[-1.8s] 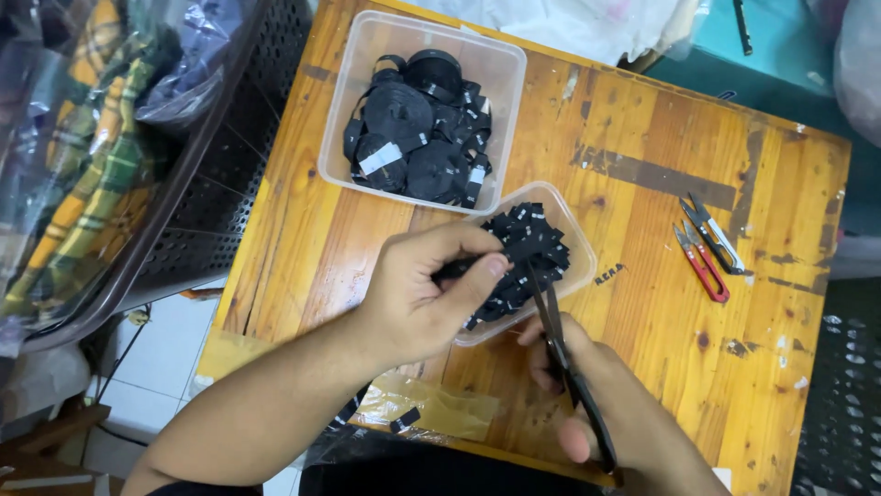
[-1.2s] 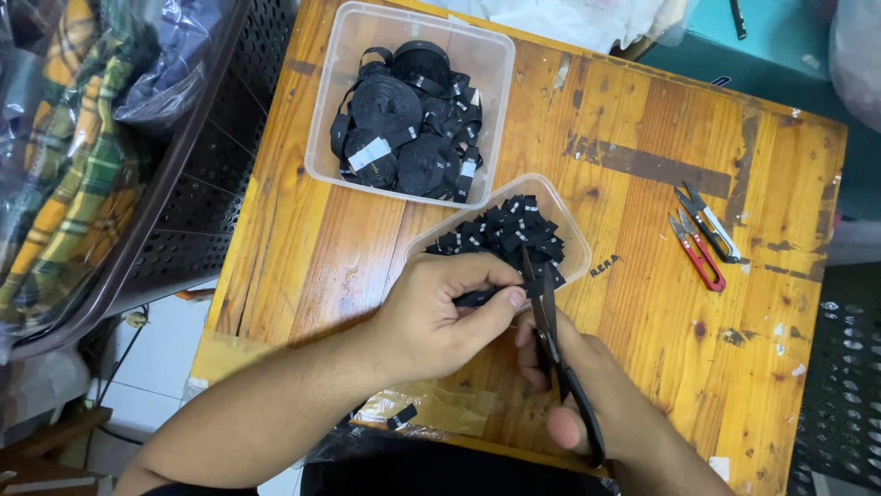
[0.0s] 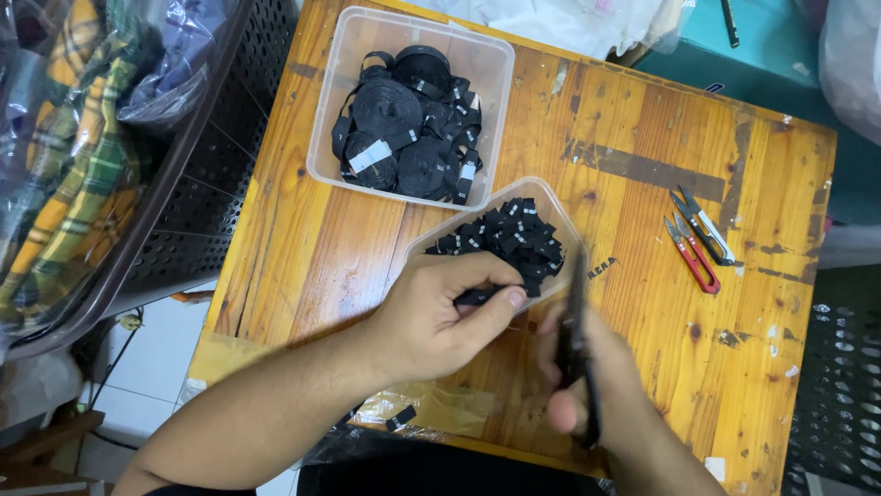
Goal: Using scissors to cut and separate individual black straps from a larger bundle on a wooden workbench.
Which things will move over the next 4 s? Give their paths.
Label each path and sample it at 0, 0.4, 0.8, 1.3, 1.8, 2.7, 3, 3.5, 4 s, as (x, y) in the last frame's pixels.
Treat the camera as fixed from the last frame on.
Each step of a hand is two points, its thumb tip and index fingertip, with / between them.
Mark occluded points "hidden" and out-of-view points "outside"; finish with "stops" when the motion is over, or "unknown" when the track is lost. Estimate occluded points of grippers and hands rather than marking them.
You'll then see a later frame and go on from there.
large black scissors: (575, 344) (636, 308) (672, 291) (655, 296) (557, 363) (549, 353) (548, 353) (546, 353) (642, 316)
long black strap: (482, 295) (517, 323) (532, 319) (493, 288) (486, 288) (495, 299) (494, 299) (482, 299) (513, 323)
left hand: (520, 292)/(520, 305) (539, 329)/(538, 334) (531, 323)/(535, 335) (519, 288)/(519, 301) (515, 291)/(519, 305) (526, 301)/(527, 319) (523, 301)/(528, 315) (521, 300)/(526, 310) (535, 331)/(534, 336)
right hand: (565, 418)/(542, 336) (545, 337)/(595, 301) (575, 318)/(628, 279) (654, 385)/(609, 296) (579, 437)/(512, 347) (564, 420)/(503, 332) (557, 417)/(517, 355) (548, 413)/(515, 347) (546, 346)/(604, 315)

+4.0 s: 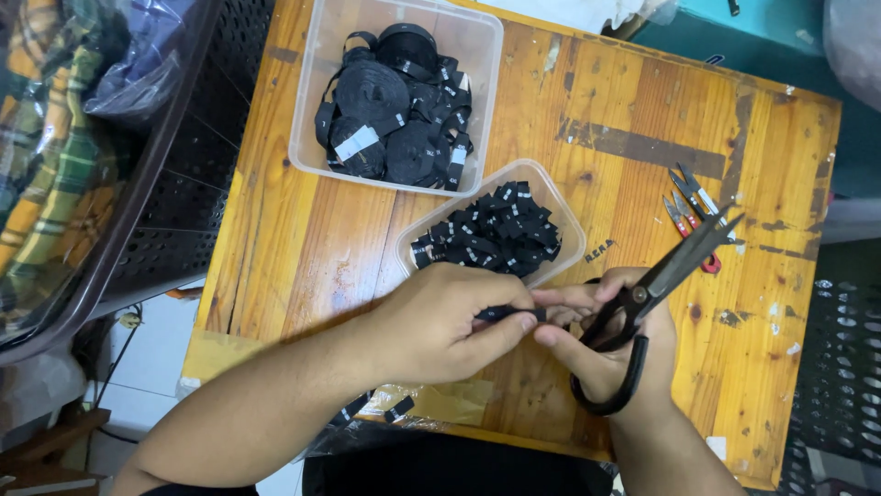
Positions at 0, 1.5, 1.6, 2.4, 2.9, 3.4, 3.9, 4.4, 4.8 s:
large black scissors: (639, 300) (661, 281) (641, 282) (546, 348) (538, 342) (537, 338) (536, 337) (535, 336) (650, 298)
long black strap: (507, 313) (513, 296) (501, 287) (472, 270) (474, 279) (471, 282) (470, 283) (469, 283) (496, 300)
left hand: (528, 321)/(528, 325) (513, 293)/(524, 308) (511, 287)/(523, 296) (493, 267)/(499, 281) (505, 276)/(503, 297) (510, 276)/(504, 302) (506, 277)/(504, 299) (506, 277)/(501, 299) (519, 305)/(518, 317)
right hand: (541, 334)/(600, 301) (573, 313)/(625, 267) (604, 366)/(603, 275) (555, 413)/(502, 328) (550, 415)/(505, 339) (543, 406)/(508, 345) (531, 403)/(513, 343) (527, 397)/(516, 342) (554, 334)/(608, 296)

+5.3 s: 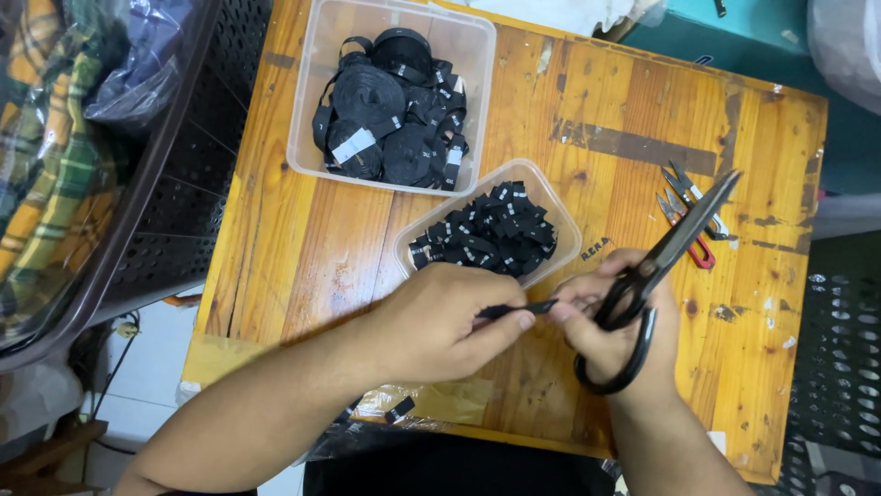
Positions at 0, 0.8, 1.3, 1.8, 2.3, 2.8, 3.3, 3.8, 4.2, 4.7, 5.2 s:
large black scissors: (644, 276) (573, 335) (539, 329) (537, 333) (535, 330) (557, 322) (626, 289) (672, 268) (555, 336) (542, 332) (539, 334)
long black strap: (512, 310) (444, 245) (469, 274) (473, 279) (466, 276) (472, 276) (506, 310) (525, 297) (478, 243) (477, 277) (476, 282)
left hand: (524, 311)/(526, 322) (470, 236)/(481, 244) (498, 267)/(503, 284) (505, 272)/(504, 289) (499, 269)/(500, 286) (499, 272)/(502, 289) (522, 306)/(527, 313) (515, 293)/(522, 309) (476, 248)/(480, 256) (505, 274)/(506, 288) (509, 280)/(510, 298)
right hand: (546, 306)/(598, 265) (599, 416)/(540, 342) (557, 402)/(495, 318) (551, 396)/(488, 296) (539, 394)/(497, 312) (538, 394)/(526, 328) (533, 317)/(587, 278) (574, 301)/(630, 259) (573, 430)/(520, 331) (567, 432)/(506, 330) (564, 421)/(505, 340)

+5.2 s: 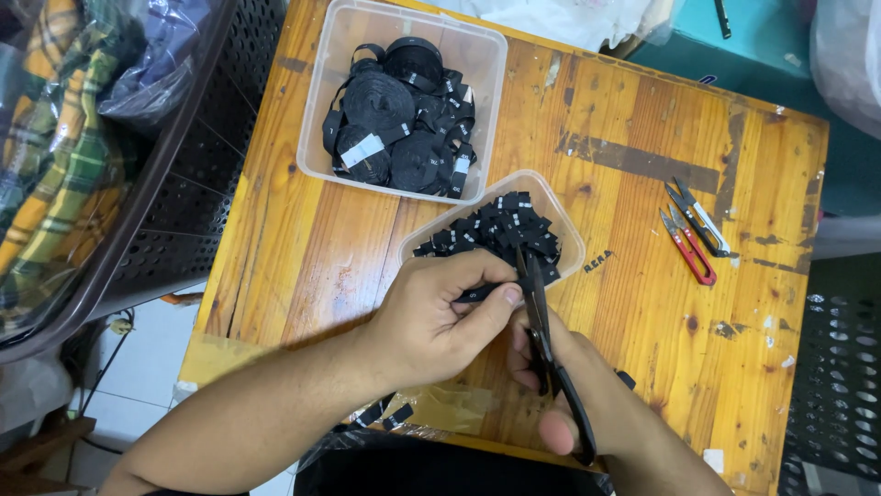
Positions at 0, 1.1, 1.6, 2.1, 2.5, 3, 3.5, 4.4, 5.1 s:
large black scissors: (545, 344) (577, 338) (648, 309) (674, 283) (550, 359) (542, 352) stops
long black strap: (485, 291) (482, 292) (510, 319) (528, 302) (469, 268) (476, 289) (484, 298) (485, 301) (490, 308)
left hand: (518, 290)/(518, 308) (514, 291)/(513, 304) (528, 325)/(519, 332) (527, 304)/(529, 319) (486, 271)/(493, 275) (505, 288)/(507, 303) (510, 298)/(510, 315) (514, 303)/(515, 317) (515, 311)/(517, 317)
right hand: (571, 434)/(509, 349) (547, 413)/(549, 330) (544, 330)/(603, 302) (581, 305)/(636, 269) (550, 446)/(527, 361) (558, 446)/(513, 354) (560, 434)/(493, 322) (549, 412)/(489, 299) (558, 427)/(499, 278)

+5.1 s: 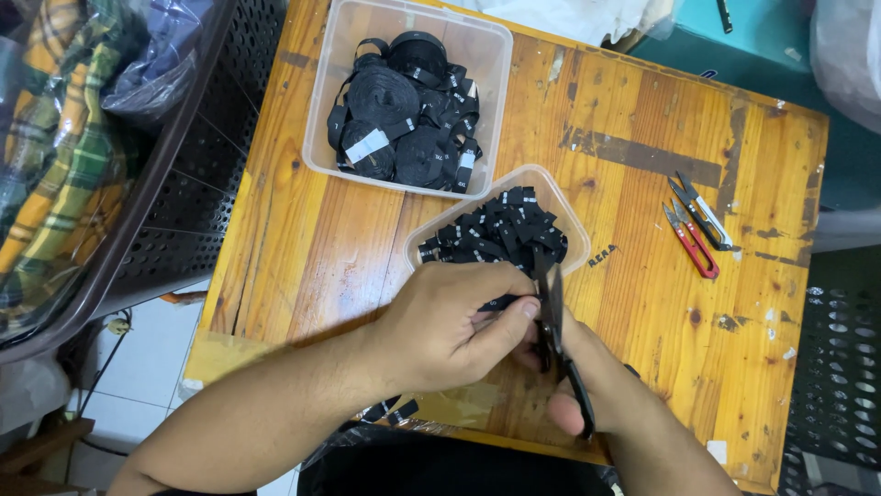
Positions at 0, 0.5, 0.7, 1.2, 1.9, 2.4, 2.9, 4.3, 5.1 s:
large black scissors: (555, 340) (567, 339) (652, 299) (657, 307) (693, 294) (609, 315) (552, 338) stops
long black strap: (504, 300) (503, 294) (505, 296) (525, 313) (542, 305) (501, 252) (485, 267) (497, 285) (496, 286)
left hand: (529, 303)/(530, 309) (524, 293)/(525, 306) (525, 291)/(534, 304) (542, 307)/(544, 322) (537, 306)/(544, 314) (497, 259)/(502, 268) (500, 267)/(506, 275) (525, 286)/(519, 299) (524, 287)/(519, 297)
right hand: (575, 417)/(508, 272) (555, 392)/(535, 343) (572, 320)/(616, 287) (556, 325)/(615, 287) (596, 299)/(658, 268) (588, 400)/(566, 301) (536, 414)/(521, 324) (531, 400)/(510, 299) (522, 386)/(514, 308)

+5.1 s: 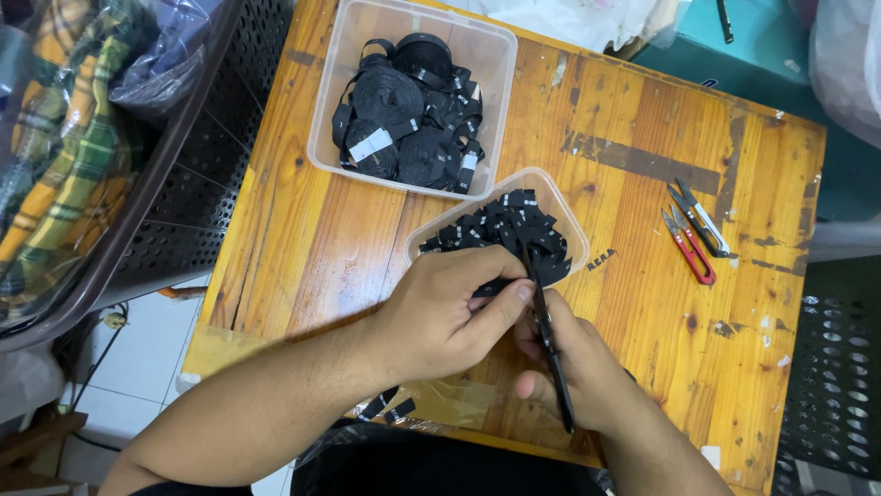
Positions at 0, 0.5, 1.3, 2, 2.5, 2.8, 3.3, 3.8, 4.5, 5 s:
left hand: (525, 287)/(519, 297) (524, 285)/(519, 298) (525, 290)/(521, 296) (523, 292)/(522, 295) (519, 291)/(519, 298) (517, 291)/(517, 298) (521, 296)/(517, 295) (522, 298)/(519, 294) stops
right hand: (521, 385)/(513, 309) (521, 386)/(512, 303) (513, 379)/(513, 305) (507, 373)/(512, 298) (499, 368)/(508, 306) (499, 369)/(506, 302) (497, 363)/(509, 309) stops

